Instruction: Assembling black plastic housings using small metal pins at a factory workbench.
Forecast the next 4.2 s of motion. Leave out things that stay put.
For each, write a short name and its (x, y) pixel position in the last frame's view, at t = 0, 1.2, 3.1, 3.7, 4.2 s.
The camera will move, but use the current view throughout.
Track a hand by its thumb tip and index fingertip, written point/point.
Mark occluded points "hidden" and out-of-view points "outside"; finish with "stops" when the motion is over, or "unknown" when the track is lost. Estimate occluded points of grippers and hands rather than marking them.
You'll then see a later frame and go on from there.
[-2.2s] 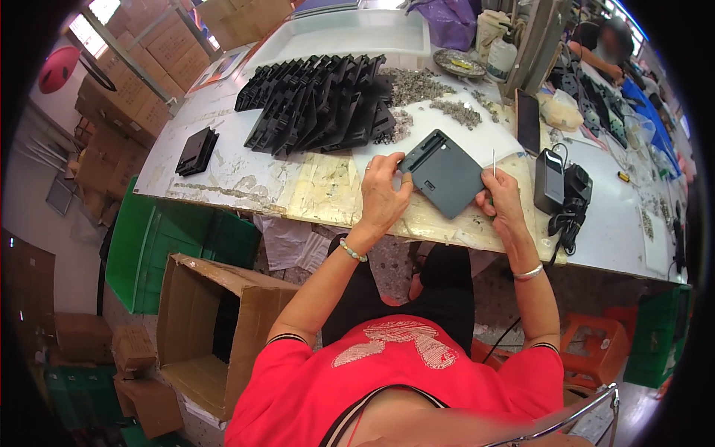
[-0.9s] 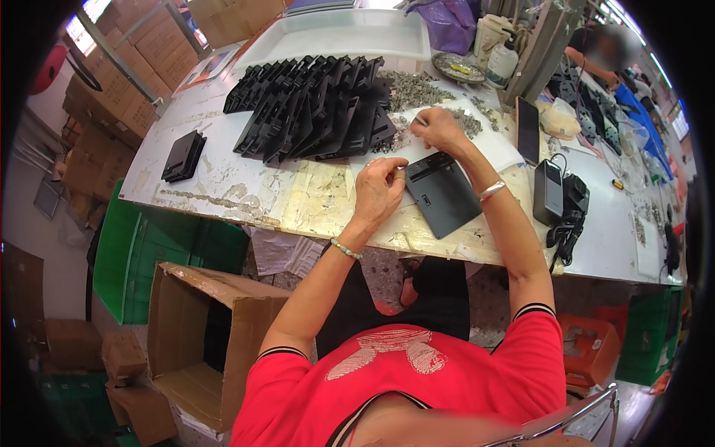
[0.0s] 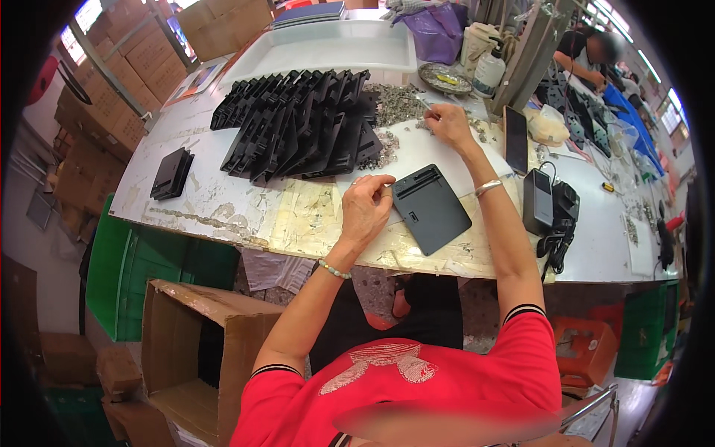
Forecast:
thin green-handled screwdriver: (429, 108) (441, 136) (414, 167) (418, 165) (410, 164)
right hand: (430, 119)/(427, 118) (431, 142)/(436, 147) (409, 184)/(411, 180) (426, 175)/(426, 171) (419, 174)/(419, 169)

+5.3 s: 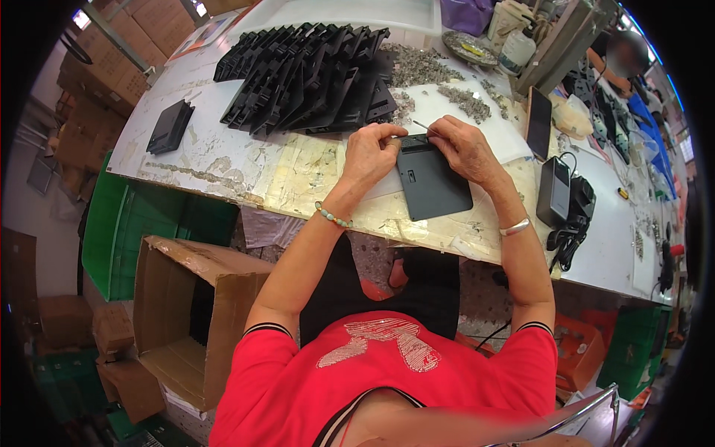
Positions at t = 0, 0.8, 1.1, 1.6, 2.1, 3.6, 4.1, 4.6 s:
black plastic housing: (432, 179) (433, 179) (434, 179) (428, 185) (428, 186) (440, 177) (450, 173) (431, 169)
thin green-handled screwdriver: (426, 127) (431, 117) (449, 143) (442, 156) (443, 153) (457, 130) (487, 153) (412, 196)
left hand: (395, 142)/(402, 133) (399, 141)/(402, 132) (411, 143)/(414, 131) (412, 148)/(418, 137) (413, 150)/(418, 137) (417, 147)/(414, 140) (415, 135)/(421, 132) (368, 156)/(374, 148)
right hand: (434, 141)/(435, 135) (433, 130)/(436, 131) (456, 146)/(450, 146) (450, 154)/(447, 151) (448, 152)/(450, 152) (456, 137)/(460, 138) (473, 166)/(476, 166) (430, 203)/(431, 203)

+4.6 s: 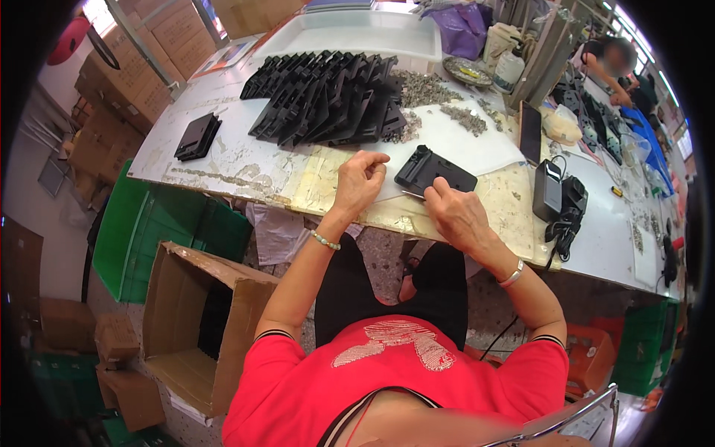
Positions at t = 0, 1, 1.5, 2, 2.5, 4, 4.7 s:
black plastic housing: (436, 173) (445, 182) (445, 181) (429, 189) (430, 195) stops
thin green-handled screwdriver: (420, 197) (424, 154) (424, 144) (423, 150) (431, 131) (468, 123) (460, 130)
left hand: (381, 164)/(386, 159) (404, 191)/(394, 179) (405, 191)/(397, 181) (405, 192)/(395, 180) (405, 192)/(395, 180) (413, 183)/(405, 169) (413, 182)/(407, 172)
right hand: (436, 203)/(437, 202) (405, 135)/(402, 180) (404, 128)/(405, 168) (447, 102)/(440, 128) (421, 112)/(417, 146) (457, 105)/(445, 139) (448, 112)/(437, 142)

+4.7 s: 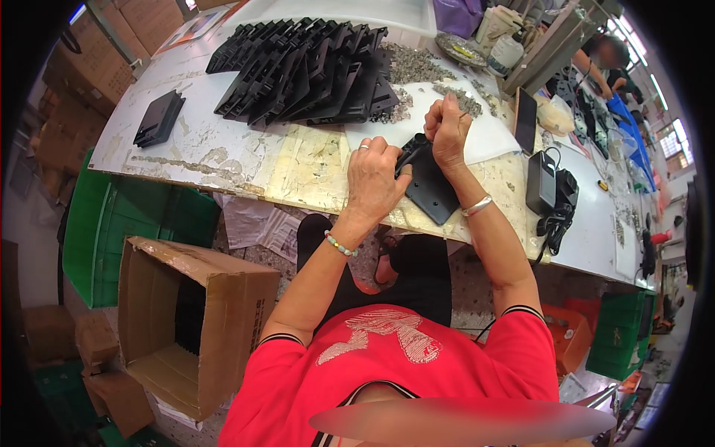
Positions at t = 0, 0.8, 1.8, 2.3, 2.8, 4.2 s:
black plastic housing: (428, 181) (431, 180) (435, 174) (414, 160) (273, 138) (158, 110)
thin green-handled screwdriver: (461, 115) (474, 105) (451, 90) (430, 108) (404, 130) (395, 139)
left hand: (405, 167)/(398, 157) (404, 167)/(397, 156) (404, 164)/(397, 152) (382, 159)/(368, 135) (246, 155)/(247, 147) (244, 83)/(239, 85)
right hand: (450, 94)/(435, 125) (462, 86)/(447, 118) (447, 81)/(437, 109) (423, 131)/(429, 132) (379, 135)/(375, 151) (373, 152)/(372, 165)

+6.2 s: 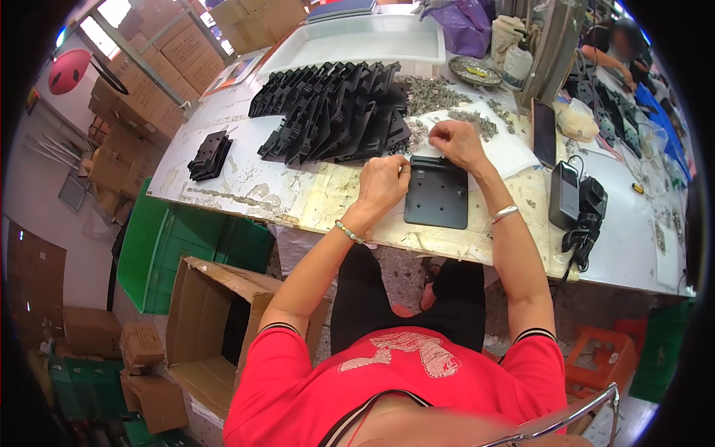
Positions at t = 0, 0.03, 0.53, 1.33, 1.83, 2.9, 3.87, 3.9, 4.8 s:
thin green-handled screwdriver: hidden hidden hidden (435, 122) (450, 119) hidden hidden hidden (428, 140)
left hand: (408, 165)/(406, 163) (407, 165)/(406, 163) (403, 264)/(417, 259) (402, 236)/(411, 236) (417, 166)/(413, 154) (421, 152)/(415, 150) (418, 164)/(410, 158) (416, 165)/(409, 160) (407, 166)/(402, 157)
right hand: (435, 137)/(436, 136) (432, 139)/(434, 137) (431, 141)/(432, 139) (431, 141)/(429, 138) (434, 135)/(435, 136) (429, 138)/(433, 139) (434, 138)/(429, 136) (432, 139)/(428, 136) (411, 154)/(416, 155)

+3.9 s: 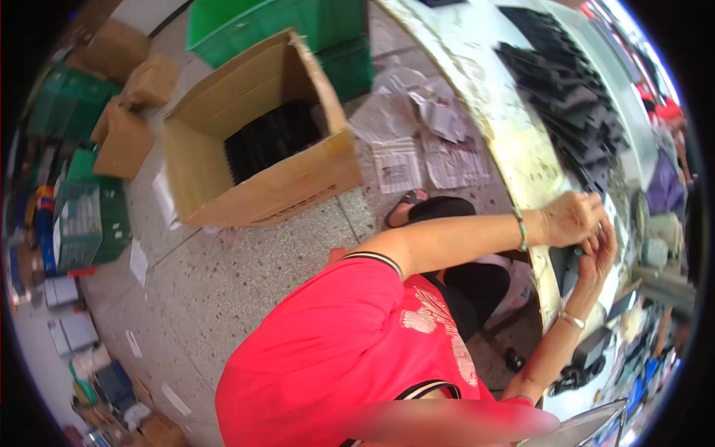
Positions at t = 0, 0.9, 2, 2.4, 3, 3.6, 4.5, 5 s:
small metal pin: hidden (600, 218) (600, 216) (600, 219) (601, 218) (596, 218) (615, 215) (606, 218)
left hand: (595, 230)/(597, 222) (593, 223)/(601, 218) (593, 219)/(601, 216) (595, 220)/(603, 218) (593, 220)/(603, 216) (595, 219)/(604, 216) (589, 209)/(594, 201) (586, 215)/(592, 209)
right hand: (604, 221)/(602, 214) (605, 224)/(603, 227) (601, 223)/(599, 223) (605, 224)/(601, 223) (604, 224)/(600, 227) (604, 222)/(601, 225) (619, 225)/(614, 222) (610, 220)/(603, 223)

